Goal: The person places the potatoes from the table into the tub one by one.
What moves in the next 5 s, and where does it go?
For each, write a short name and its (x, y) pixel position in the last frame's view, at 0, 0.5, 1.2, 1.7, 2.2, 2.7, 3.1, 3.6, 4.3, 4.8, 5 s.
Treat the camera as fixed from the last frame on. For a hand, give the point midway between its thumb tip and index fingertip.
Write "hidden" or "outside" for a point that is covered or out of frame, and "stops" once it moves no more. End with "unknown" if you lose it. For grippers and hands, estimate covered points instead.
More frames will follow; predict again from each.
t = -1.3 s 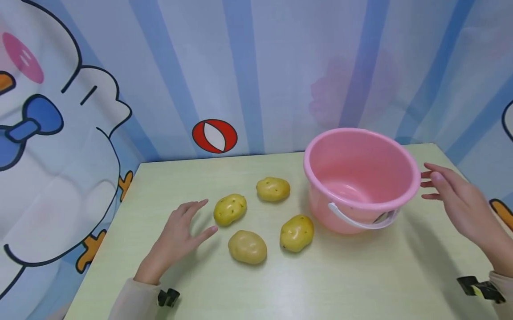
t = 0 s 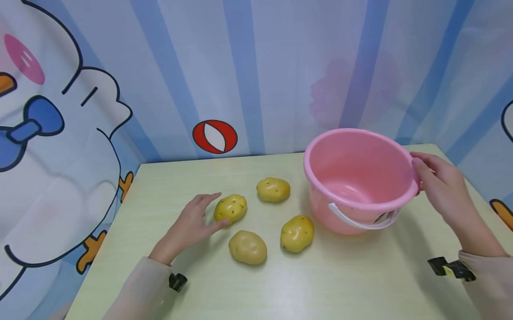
yellow spotted potato: (231, 210) (231, 210) (231, 210) (231, 209) (231, 208) (232, 208) (232, 208) (232, 208) (231, 203) (231, 198) (232, 196)
left hand: (227, 204) (230, 203) (233, 203) (236, 203) (237, 203) (239, 202) (239, 201) (239, 201) (237, 197) (237, 192) (238, 190)

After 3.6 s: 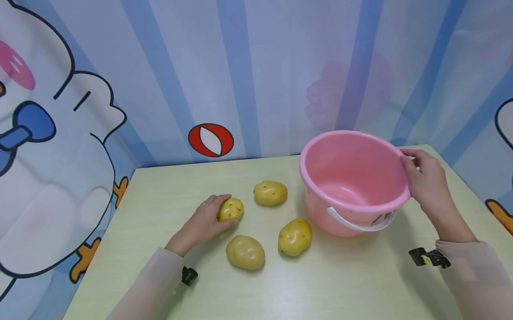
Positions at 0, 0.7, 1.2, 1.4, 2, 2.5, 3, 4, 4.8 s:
yellow spotted potato: (229, 212) (228, 207) (228, 201) (228, 200) (237, 188) (241, 182) (247, 177) (280, 159) (305, 151)
left hand: (236, 204) (234, 201) (234, 195) (235, 194) (243, 184) (247, 178) (253, 172) (284, 156) (307, 150)

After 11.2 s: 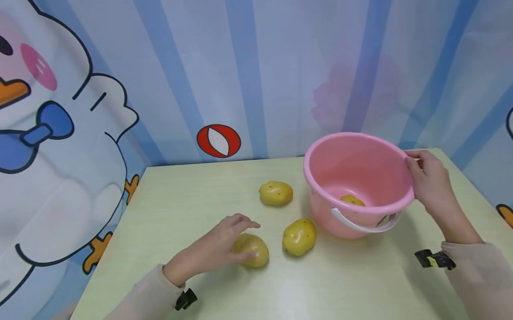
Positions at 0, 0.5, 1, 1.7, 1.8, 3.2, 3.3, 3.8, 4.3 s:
smooth tan potato: (251, 251) (251, 251) (251, 251) (252, 250) (252, 250) (251, 236) (251, 233) (255, 221) (264, 210)
left hand: (257, 234) (257, 242) (257, 245) (256, 244) (256, 245) (256, 230) (256, 228) (260, 217) (269, 207)

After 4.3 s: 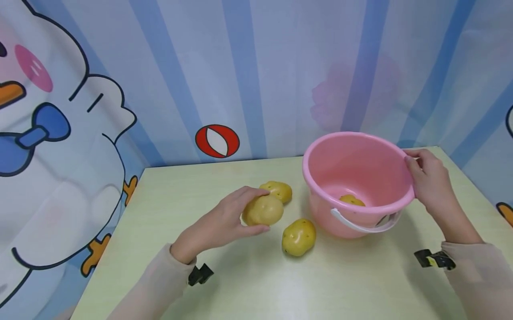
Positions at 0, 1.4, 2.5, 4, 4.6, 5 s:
smooth tan potato: (263, 211) (301, 181) (329, 167) (328, 192) stops
left hand: (268, 207) (302, 181) (329, 167) (305, 167) (289, 174) (282, 180)

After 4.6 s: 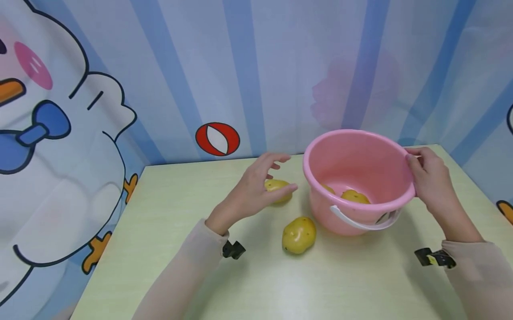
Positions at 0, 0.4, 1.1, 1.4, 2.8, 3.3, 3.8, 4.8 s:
left hand: (290, 172) (283, 178) (287, 191) (292, 199) (305, 221) (306, 226) (305, 227) (302, 223)

